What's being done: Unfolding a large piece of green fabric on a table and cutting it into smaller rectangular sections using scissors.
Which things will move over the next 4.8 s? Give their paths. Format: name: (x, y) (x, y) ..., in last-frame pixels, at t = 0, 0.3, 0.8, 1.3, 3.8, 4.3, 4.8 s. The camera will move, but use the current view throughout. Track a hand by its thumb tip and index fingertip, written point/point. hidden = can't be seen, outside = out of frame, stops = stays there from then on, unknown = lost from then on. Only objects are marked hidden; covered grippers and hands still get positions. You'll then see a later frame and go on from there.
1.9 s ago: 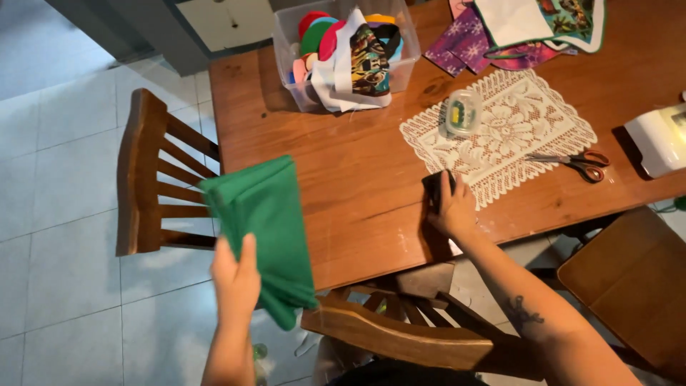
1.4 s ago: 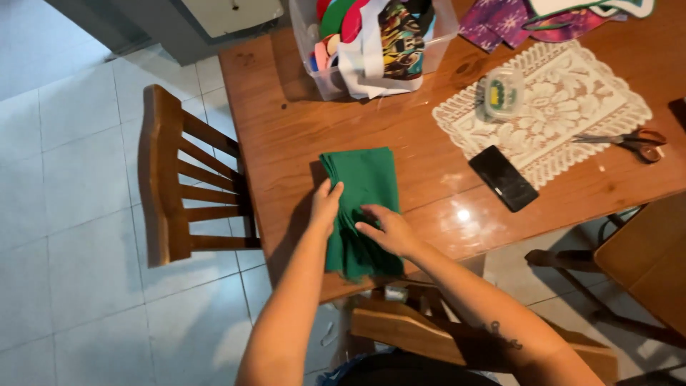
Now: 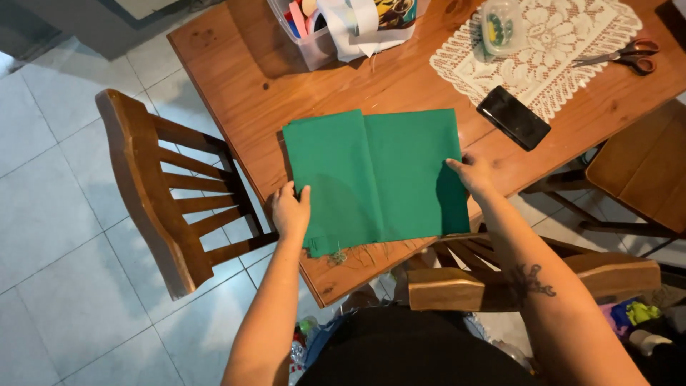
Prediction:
green fabric: (375, 179) (377, 178) (376, 180) (372, 160) (423, 148) stops
left hand: (307, 188)/(294, 184) (322, 189)/(310, 175) (316, 172)/(303, 173) (220, 137)/(213, 139) (267, 231)/(263, 233) (268, 231)/(262, 234) (275, 231)/(266, 233)
right hand: (444, 160)/(450, 162) (447, 163)/(452, 164) (452, 161)/(454, 164) (534, 149)/(534, 149) unknown

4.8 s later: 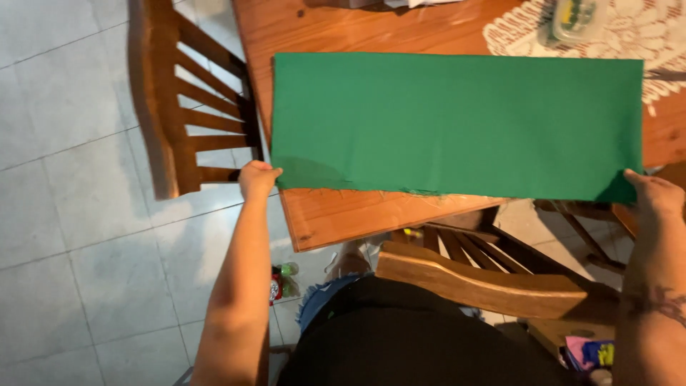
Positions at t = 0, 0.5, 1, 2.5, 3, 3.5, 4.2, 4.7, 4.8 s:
green fabric: (452, 125) (446, 127) (456, 129) (462, 126) (468, 124) (460, 127) (456, 127) stops
left hand: (281, 170)/(272, 170) (272, 170)/(262, 170) (275, 168)/(269, 172) (331, 169)/(343, 144) (279, 154)/(292, 140) (278, 181)/(289, 169) (277, 187)/(289, 178) (276, 192)/(288, 189) (287, 186)/(297, 175)
right hand: (617, 170)/(626, 178) (643, 162)/(650, 175) (634, 168)/(636, 170) outside unknown

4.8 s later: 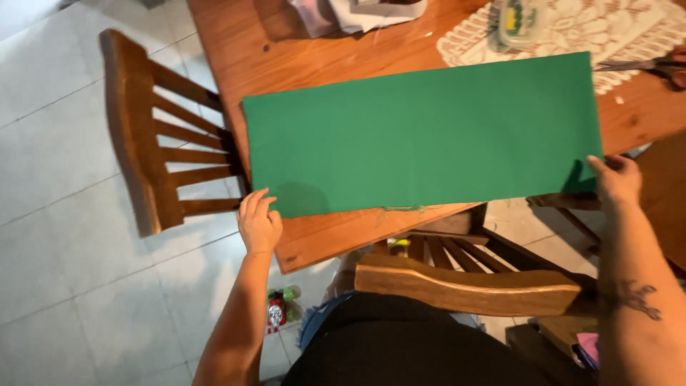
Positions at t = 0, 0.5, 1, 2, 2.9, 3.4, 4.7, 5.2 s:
green fabric: (420, 137) (411, 140) (385, 142) (314, 117) (309, 112) (294, 98) (304, 101) (299, 95)
scissors with black and red handles: (650, 65) (650, 65) (650, 65) (650, 65) (650, 65) (650, 65) hidden (596, 114)
clear plastic bin of sewing supplies: (359, 15) (359, 15) (359, 15) (359, 15) outside outside stops
left hand: (267, 213)/(275, 201) (317, 183)/(307, 155) (298, 137)/(271, 101) (261, 76)/(256, 57) (289, 101)/(276, 80) (278, 84)/(266, 60) (378, 274)/(377, 261) (349, 186)/(333, 163)
right hand: (588, 154)/(607, 155) (574, 182)/(582, 182) (521, 197)/(528, 210) (320, 196)/(326, 175) outside (422, 63)/(425, 46) unknown

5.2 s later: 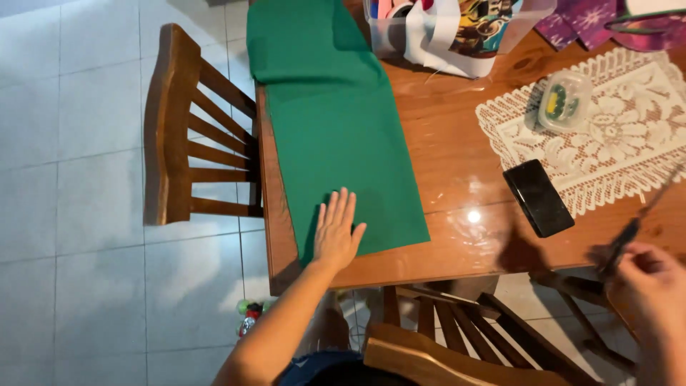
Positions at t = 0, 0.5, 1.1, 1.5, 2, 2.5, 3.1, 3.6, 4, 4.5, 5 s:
green fabric: (332, 123) (321, 134) (314, 141) (315, 151) (314, 165) (307, 156) (312, 149) (312, 149) (314, 148) (318, 155) (319, 156)
scissors with black and red handles: (632, 228) (633, 308) outside outside (377, 366) (410, 353) (405, 346) (406, 332) (406, 338) (396, 325) (429, 325)
wooden slat-back chair: (477, 370) (513, 379) outside outside stops
left hand: (359, 225)/(350, 198) (334, 266)/(324, 235) (357, 299)/(357, 259) (356, 291)/(353, 258) (336, 270)/(342, 245) (331, 269)/(338, 244) (332, 268)/(338, 244) (332, 268)/(339, 244) (332, 268)/(339, 243) (377, 257)/(379, 231) (381, 258)/(379, 231)

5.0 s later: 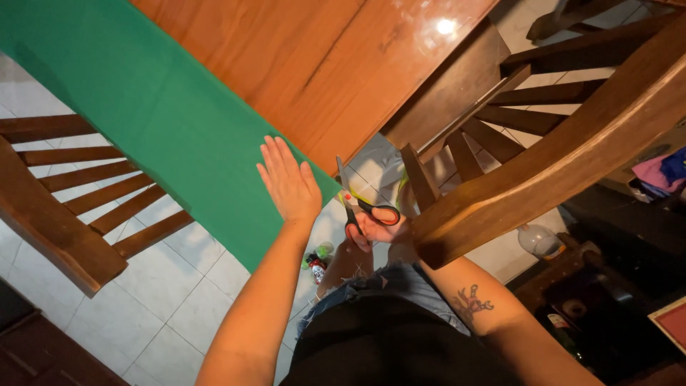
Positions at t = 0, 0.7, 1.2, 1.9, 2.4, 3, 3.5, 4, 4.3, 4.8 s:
green fabric: (174, 116) (178, 122) (181, 124) (189, 127) (190, 132) (184, 131) (183, 126) (188, 131) stops
scissors with black and red handles: (352, 200) (348, 198) (353, 201) (352, 200) (352, 202) (351, 200) (337, 188) (349, 197) (338, 188) (341, 187)
left hand: (303, 163)/(279, 139) (303, 163)/(281, 140) (305, 165)/(282, 142) (312, 172)/(289, 149) (321, 179)/(298, 154) (305, 161)/(280, 141) (289, 133)/(256, 112) (287, 133)/(256, 112) (288, 134)/(258, 113) (294, 138)/(265, 117)
right hand: (375, 201)/(345, 232) (368, 197)/(348, 229) (364, 210)/(365, 230) (363, 209)/(354, 230) (359, 222)/(360, 236) (361, 213)/(363, 232) (348, 195)/(337, 217) (359, 213)/(362, 227) (347, 188)/(338, 215) (355, 197)/(345, 215)

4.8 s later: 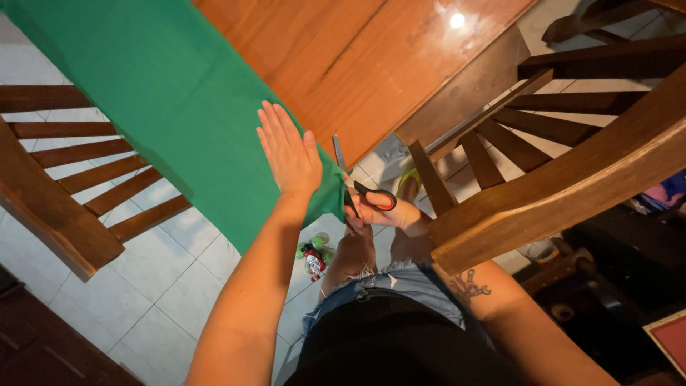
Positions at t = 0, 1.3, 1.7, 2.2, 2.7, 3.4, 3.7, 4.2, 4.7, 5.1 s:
left hand: (307, 131)/(278, 106) (325, 150)/(296, 125) (331, 157)/(301, 132) (302, 128)/(276, 103) (304, 128)/(275, 103) (311, 136)/(284, 111) (313, 138)/(286, 113) (318, 145)/(292, 119) (328, 154)/(301, 127) (305, 127)/(282, 102)
right hand: (366, 196)/(354, 213) (366, 205)/(371, 226) (362, 199)/(368, 218) (368, 205)/(362, 227) (368, 206)/(372, 225) (360, 200)/(358, 219) (362, 203)/(362, 222) stops

